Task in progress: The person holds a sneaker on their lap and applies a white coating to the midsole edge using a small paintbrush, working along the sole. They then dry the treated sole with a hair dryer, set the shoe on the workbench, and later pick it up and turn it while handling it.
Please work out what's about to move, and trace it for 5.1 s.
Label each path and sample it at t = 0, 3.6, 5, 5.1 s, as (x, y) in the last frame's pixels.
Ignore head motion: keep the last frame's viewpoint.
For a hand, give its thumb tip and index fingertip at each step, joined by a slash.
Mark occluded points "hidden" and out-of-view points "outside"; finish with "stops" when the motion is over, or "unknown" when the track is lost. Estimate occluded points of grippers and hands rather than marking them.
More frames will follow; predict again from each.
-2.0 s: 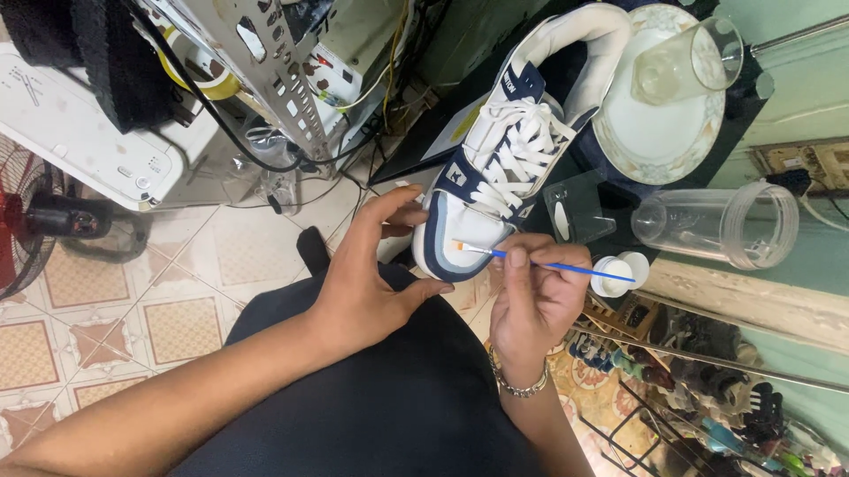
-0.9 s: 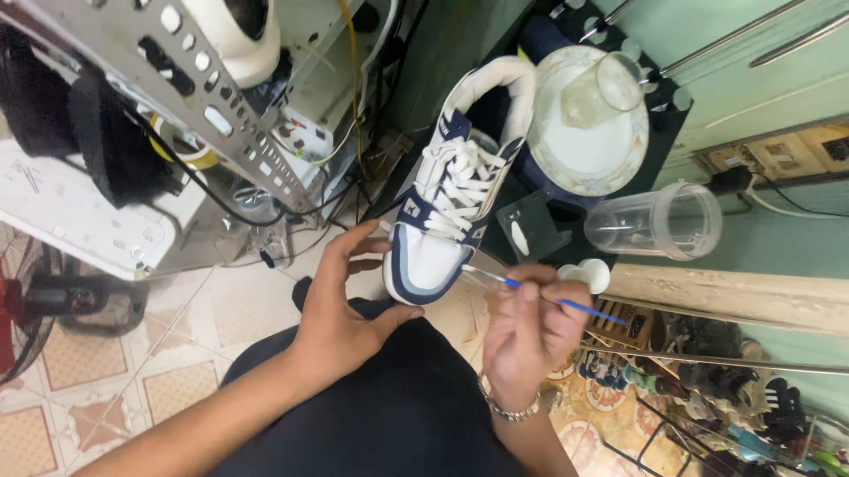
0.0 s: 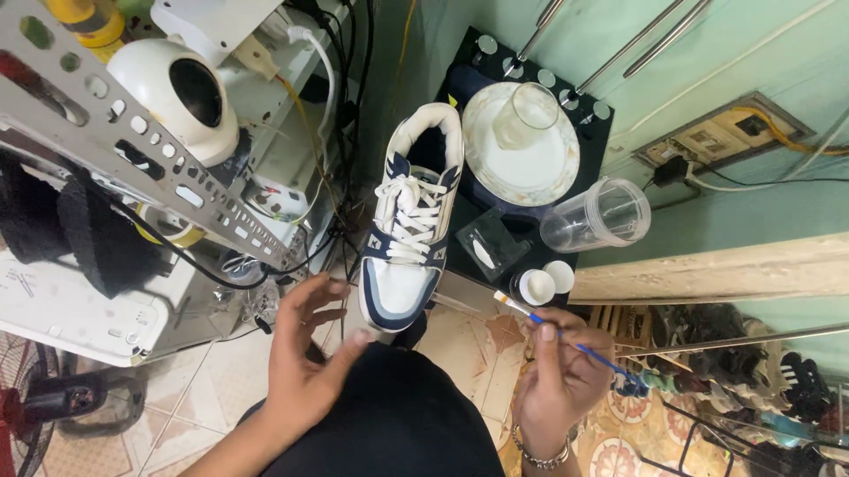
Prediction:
blue-handled paintbrush: (568, 339) hidden (581, 302) (580, 299)
left hand: (363, 338)/(322, 279) (251, 289)/(249, 280) (542, 307)/(541, 264) (540, 301)/(542, 257)

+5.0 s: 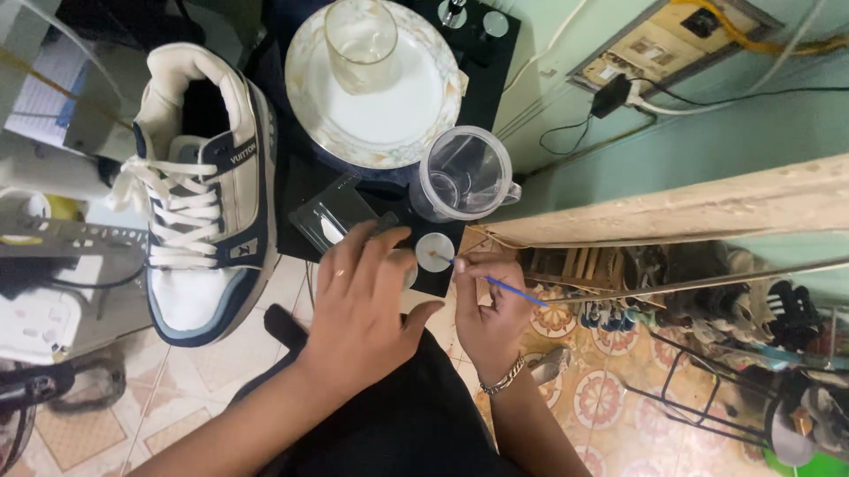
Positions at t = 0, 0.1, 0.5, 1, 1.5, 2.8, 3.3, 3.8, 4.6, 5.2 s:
blue-handled paintbrush: (494, 281) (492, 277) (489, 268) (524, 279) (531, 289) (442, 264) hidden hidden outside (122, 177)
small paint jar: (405, 274) hidden hidden hidden hidden hidden hidden hidden outside (56, 348)
round white jar lid: (434, 250) (434, 250) (434, 250) (434, 250) (434, 250) (452, 220) hidden hidden outside (54, 338)
left hand: (430, 304)/(411, 259) (433, 294)/(418, 245) (429, 272)/(418, 238) (432, 269)/(422, 235) (432, 271)/(427, 238) (373, 334)/(359, 306) unknown
right hand: (460, 264)/(472, 270) (457, 262)/(470, 267) (456, 254)/(470, 262) (488, 267)/(506, 271) (512, 280)/(522, 268) (433, 233)/(445, 216) unknown

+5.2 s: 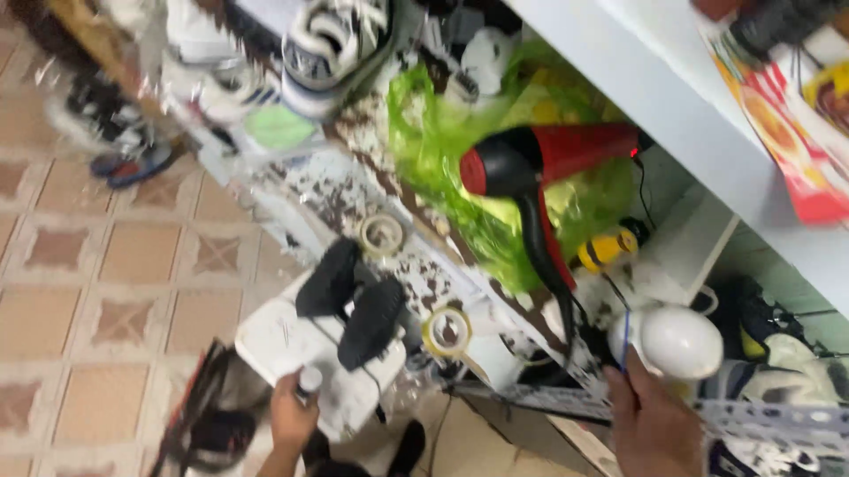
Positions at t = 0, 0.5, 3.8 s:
blue-handled paintbrush: (626, 338) (604, 347) (589, 322)
small paint jar: (306, 388) hidden (351, 363)
round white jar lid: (309, 378) hidden (348, 362)
white and navy sneaker: (334, 46) (334, 46) (519, 458)
left hand: (314, 392)/(299, 368) (297, 366)/(295, 342) outside/(433, 411)
right hand: (613, 381)/(628, 354) (608, 362)/(619, 344) unknown

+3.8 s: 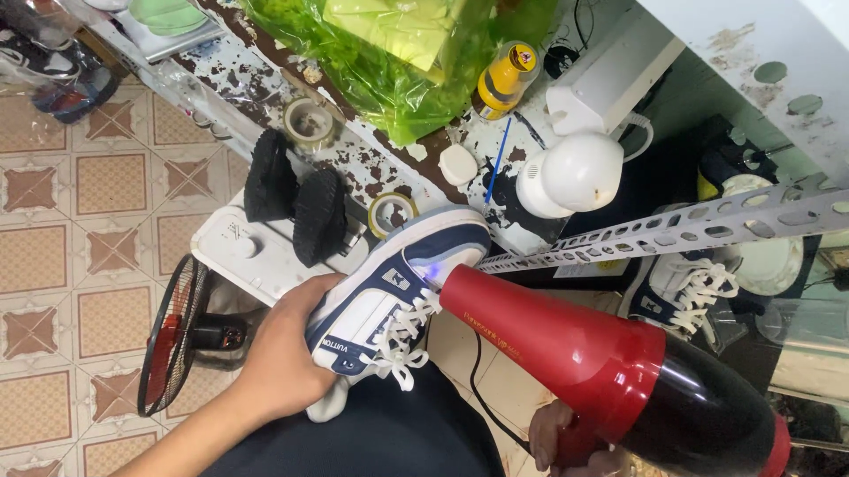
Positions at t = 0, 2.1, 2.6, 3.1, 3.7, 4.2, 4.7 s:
white and navy sneaker: (391, 302) (379, 300) (378, 302) (376, 305) (381, 310) (365, 301) (357, 306)
red and black hair dryer: hidden hidden hidden hidden (627, 362) (620, 373) (614, 346)
left hand: (351, 352)/(345, 281) (347, 358)/(347, 290) (340, 359)/(344, 290) (338, 361)/(344, 293) (346, 368)/(351, 294) (331, 356)/(340, 289) (329, 368)/(340, 298)

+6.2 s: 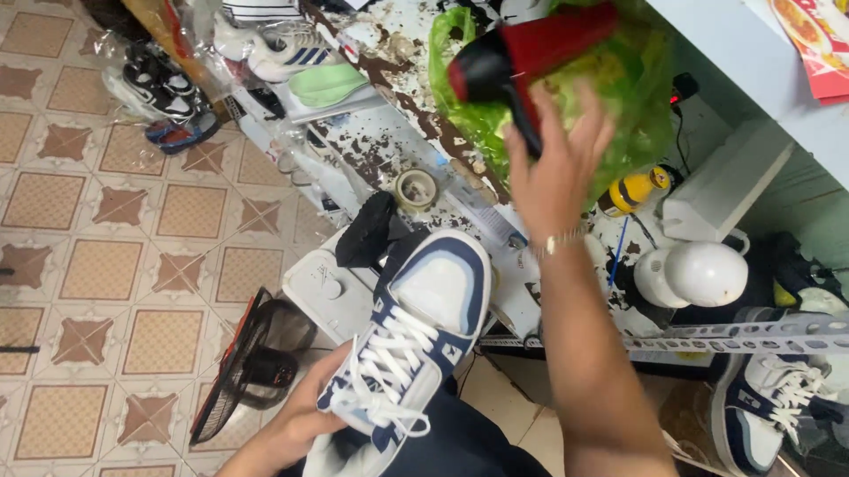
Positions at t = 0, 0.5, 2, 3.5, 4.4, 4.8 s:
white and navy sneaker: (398, 351) (472, 376) (544, 385) stops
red and black hair dryer: (524, 56) (562, 177) stops
left hand: (344, 412)/(356, 344) (391, 423)/(397, 361) (498, 413)/(533, 398) (502, 375)/(545, 383) (504, 371)/(551, 382) (501, 368)/(549, 378)
right hand: (512, 135)/(539, 102) (586, 301)/(535, 246) (600, 378)/(629, 320) (580, 382)/(619, 340) (593, 380)/(631, 333) (608, 386)/(625, 333)

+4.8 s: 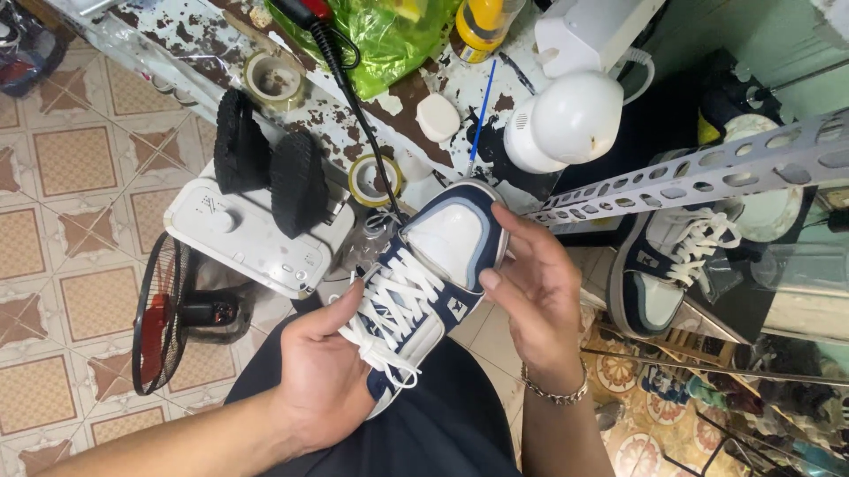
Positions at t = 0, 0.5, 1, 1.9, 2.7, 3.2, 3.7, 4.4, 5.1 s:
white and navy sneaker: (411, 291) (413, 293) (412, 290) (390, 282) (330, 294) (308, 306) (303, 312) (301, 322) (308, 320)
left hand: (354, 281)/(418, 280) (360, 283)/(419, 285) (356, 285)/(418, 285) (336, 285)/(393, 274) (339, 320)/(371, 296) (343, 382)/(376, 317) (330, 387)/(367, 319) (323, 409)/(370, 330) (324, 397)/(370, 334)
right hand: (482, 277)/(499, 212) (460, 273)/(497, 213) (475, 277)/(500, 214) (483, 266)/(488, 205) (411, 237)/(408, 188) (388, 282)/(415, 243) (392, 281)/(423, 254) (386, 301)/(426, 269) (386, 299)/(426, 284)

